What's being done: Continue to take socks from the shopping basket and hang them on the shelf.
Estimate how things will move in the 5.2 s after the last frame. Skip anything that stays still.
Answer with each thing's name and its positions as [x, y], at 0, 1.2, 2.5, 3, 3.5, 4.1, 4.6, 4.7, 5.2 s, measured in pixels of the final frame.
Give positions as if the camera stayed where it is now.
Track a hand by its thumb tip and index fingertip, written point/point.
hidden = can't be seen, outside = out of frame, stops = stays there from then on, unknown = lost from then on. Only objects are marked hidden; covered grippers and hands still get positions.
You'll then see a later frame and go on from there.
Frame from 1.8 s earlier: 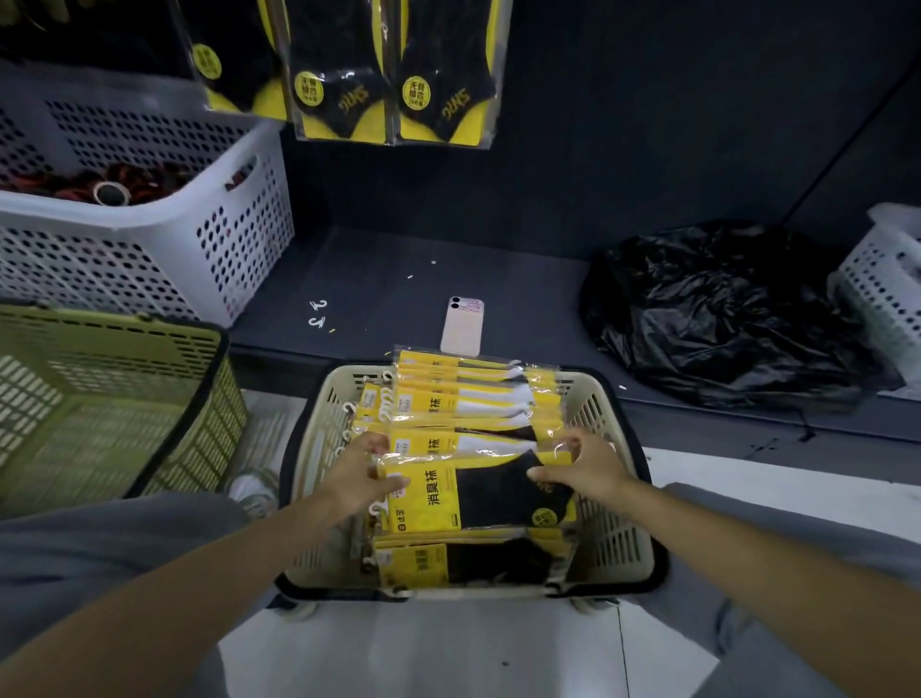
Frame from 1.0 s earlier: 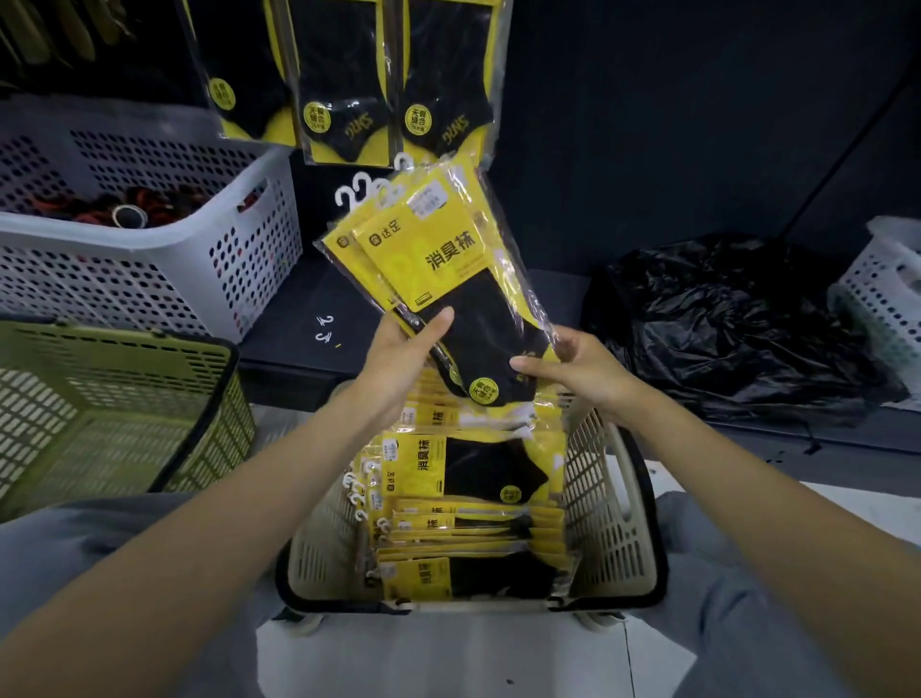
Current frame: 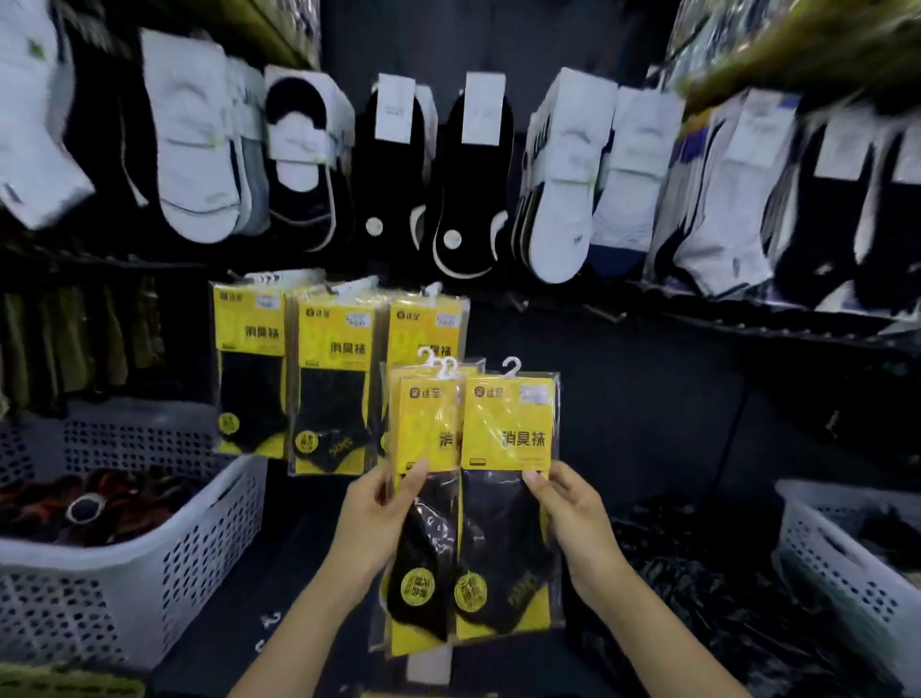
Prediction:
yellow pack of black socks: [507, 507] [509, 373] hidden hidden hidden hidden hidden hidden hidden
yellow pack of black socks: [423, 511] [416, 481] [460, 366] [460, 366] [460, 366] hidden hidden hidden hidden
yellow pack of white socks: hidden hidden [387, 489] [451, 508] [527, 414] [509, 401] [499, 325] [499, 325] hidden
yellow pack of white socks: hidden hidden [342, 401] [395, 461] [384, 462] [392, 471] [493, 437] [520, 426] [510, 419]
left hand: [422, 463]/[430, 463] [418, 448]/[420, 446] [361, 425]/[376, 453] [399, 441]/[411, 453] [359, 428]/[380, 436] [370, 431]/[390, 441] [438, 455]/[442, 440] [453, 462]/[458, 445] [460, 480]/[462, 463]
right hand: [524, 473]/[513, 472] [459, 460]/[470, 461] [545, 421]/[553, 426] [479, 449]/[478, 447] [556, 370]/[546, 361] [534, 432]/[537, 436] [513, 434]/[509, 433] [543, 422]/[538, 425] [527, 427]/[526, 437]

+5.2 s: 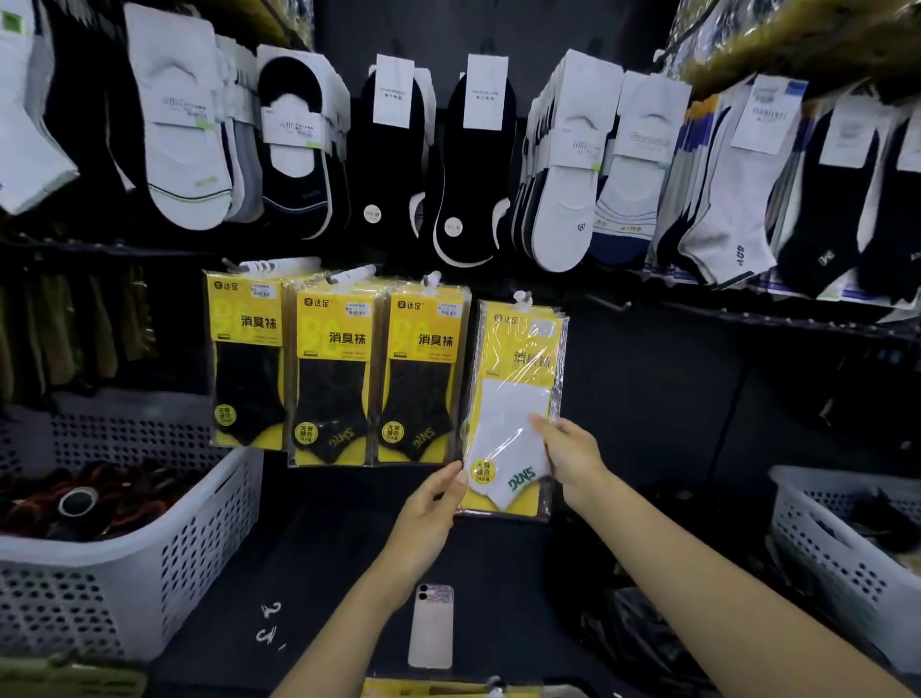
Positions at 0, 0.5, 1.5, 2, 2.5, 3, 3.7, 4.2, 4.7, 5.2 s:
yellow pack of white socks: [514, 410] [504, 389] [504, 389] [504, 389] [504, 389] [504, 389] [504, 389] hidden hidden hidden
yellow pack of black socks: hidden outside outside [466, 538] [493, 523] [557, 440] [513, 390] [495, 365] [495, 365] hidden
yellow pack of white socks: hidden hidden hidden hidden [427, 542] [405, 498] [394, 473] [417, 502] [532, 453] [506, 398]
left hand: [465, 473]/[466, 455] [423, 657]/[415, 641] outside [446, 545]/[448, 543] [466, 530]/[449, 522] [376, 452]/[398, 456] [357, 429]/[379, 432] [399, 445]/[410, 449] [355, 432]/[366, 426] [355, 431]/[365, 424]
right hand: [531, 418]/[530, 429] [551, 675]/[556, 666] outside [522, 562]/[500, 562] [522, 484]/[523, 478] [585, 410]/[577, 412] [535, 368]/[539, 368] [465, 419]/[462, 434] [565, 405]/[555, 410] [532, 360]/[531, 372]

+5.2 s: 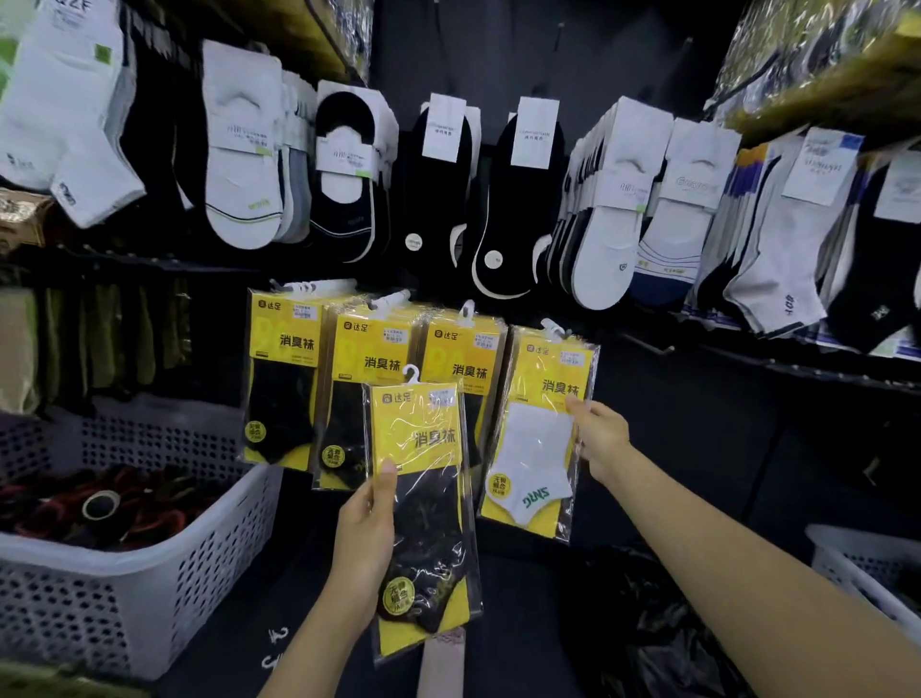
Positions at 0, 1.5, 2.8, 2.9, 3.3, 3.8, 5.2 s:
yellow pack of white socks: [538, 435] [519, 411] hidden hidden hidden hidden hidden
yellow pack of black socks: [422, 515] [561, 459] [534, 417] stops
yellow pack of white socks: hidden hidden outside outside outside [517, 682] [579, 446]
left hand: [389, 460]/[396, 453] [503, 491]/[521, 483] outside outside outside [451, 663]/[462, 656] [390, 460]/[414, 474]
right hand: [566, 397]/[565, 410] [596, 428]/[598, 444] outside outside outside [559, 654]/[539, 646] [597, 410]/[594, 414]

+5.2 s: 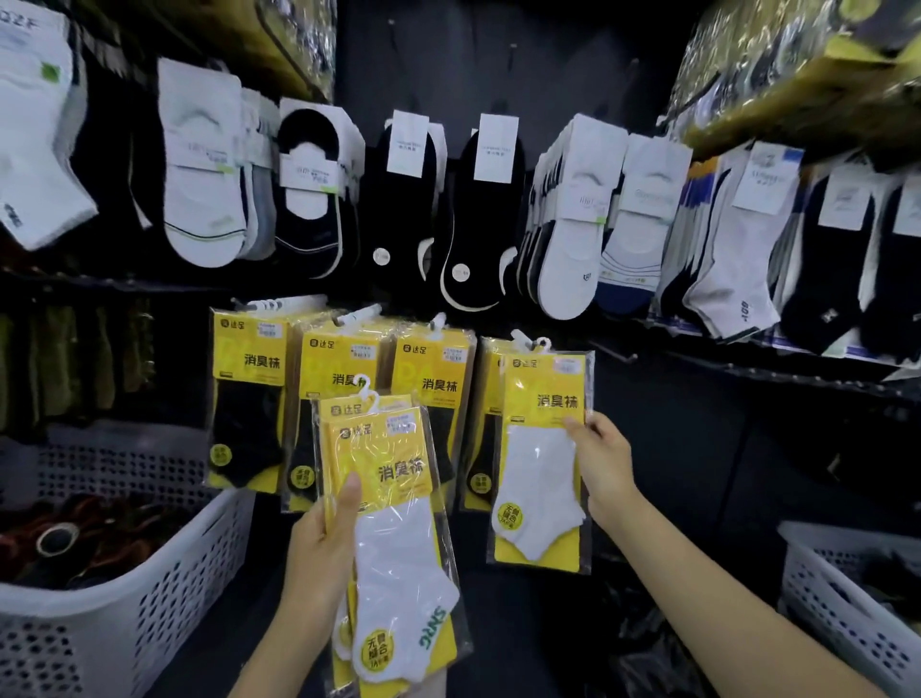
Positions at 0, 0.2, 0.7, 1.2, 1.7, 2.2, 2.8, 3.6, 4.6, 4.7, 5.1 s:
yellow pack of white socks: [541, 458] [519, 456] [494, 425] [494, 425] hidden hidden hidden hidden hidden hidden hidden
yellow pack of white socks: [396, 547] [387, 539] [402, 594] [518, 529] [502, 459] [496, 436] [496, 436] hidden hidden hidden hidden
yellow pack of white socks: hidden hidden [371, 476] [379, 538] [368, 539] [417, 552] [537, 464] [512, 439] stops
left hand: [354, 480]/[381, 493] [357, 478]/[381, 503] [402, 491]/[411, 501] [349, 478]/[361, 527] [335, 476]/[364, 503] [394, 489]/[420, 513] [464, 507]/[483, 496] [413, 686]/[404, 667] outside outside [448, 697]/outside
right hand: [566, 419]/[562, 424] [545, 420]/[542, 422] [456, 499]/[454, 500] [565, 462]/[555, 458] [542, 410]/[542, 422] [485, 483]/[474, 491] [568, 425]/[574, 447] [546, 680]/[565, 675] outside outside [584, 643]/[573, 647]

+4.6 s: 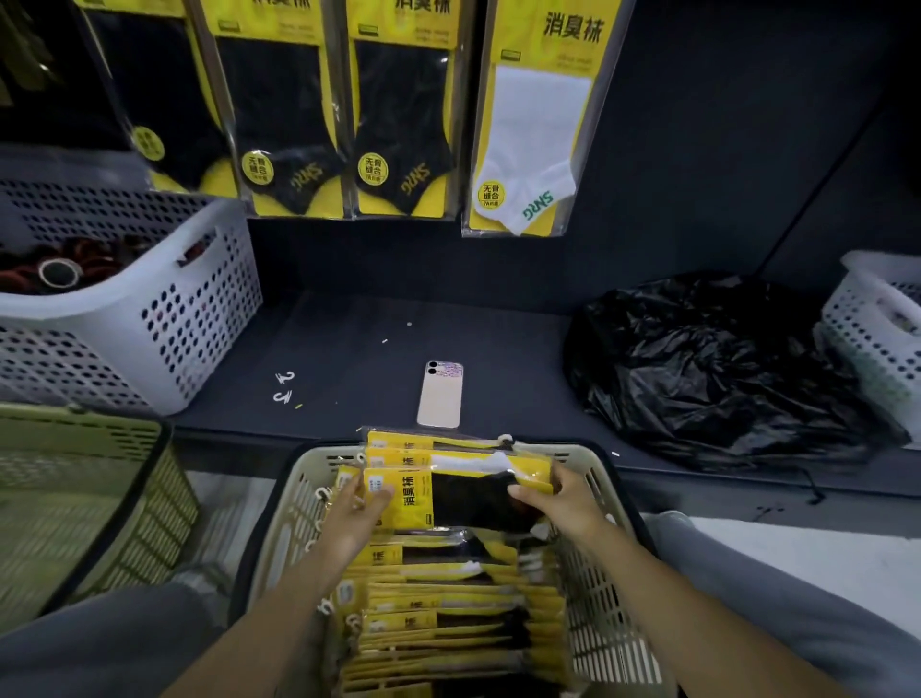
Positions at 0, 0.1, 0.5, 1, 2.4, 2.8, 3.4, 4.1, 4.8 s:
yellow pack of black socks: [453, 499] [453, 495] [524, 366] [433, 265] [547, 0] [529, 28] hidden hidden hidden
yellow pack of black socks: hidden hidden hidden hidden hidden hidden [319, 171] [341, 229] [403, 249]
left hand: [395, 482]/[371, 460] [400, 480]/[358, 467] [443, 375]/[432, 388] [435, 286]/[433, 286] [256, 147]/[326, 184] [243, 128]/[309, 165] [360, 171]/[377, 205] [267, 142]/[303, 172] [351, 161]/[391, 190]
right hand: [510, 488]/[519, 467] [504, 473]/[515, 454] [602, 334]/[588, 342] [528, 343]/[549, 333] [598, 33]/[592, 28] [577, 40]/[592, 61] [427, 146]/[429, 144] outside [493, 117]/[478, 140]

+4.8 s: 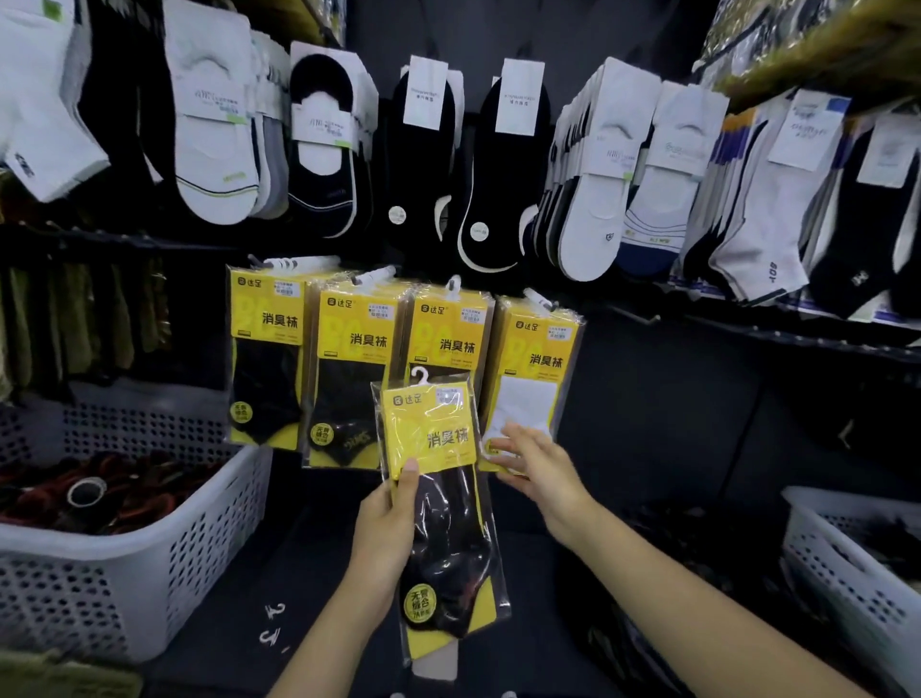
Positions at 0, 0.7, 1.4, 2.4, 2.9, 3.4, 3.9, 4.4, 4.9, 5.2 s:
yellow pack of black socks: [439, 515] [543, 422] [517, 396] stops
yellow pack of black socks: hidden hidden hidden outside outside outside [480, 669] [494, 543] [584, 434] [550, 424]
yellow sock packs, grey pair in front: hidden hidden hidden hidden hidden hidden hidden [409, 495] [428, 529] [414, 520]
left hand: [414, 460]/[437, 476] [494, 467]/[508, 450] [473, 589]/[467, 567] outside outside outside [461, 667]/[446, 627] [455, 506]/[437, 481] [390, 471]/[398, 476] [380, 469]/[389, 475]
right hand: [506, 425]/[495, 435] [582, 367]/[577, 376] [564, 558]/[574, 548] outside outside outside [498, 642]/[513, 605] [510, 480]/[504, 490] [610, 386]/[602, 392] [569, 377]/[560, 376]

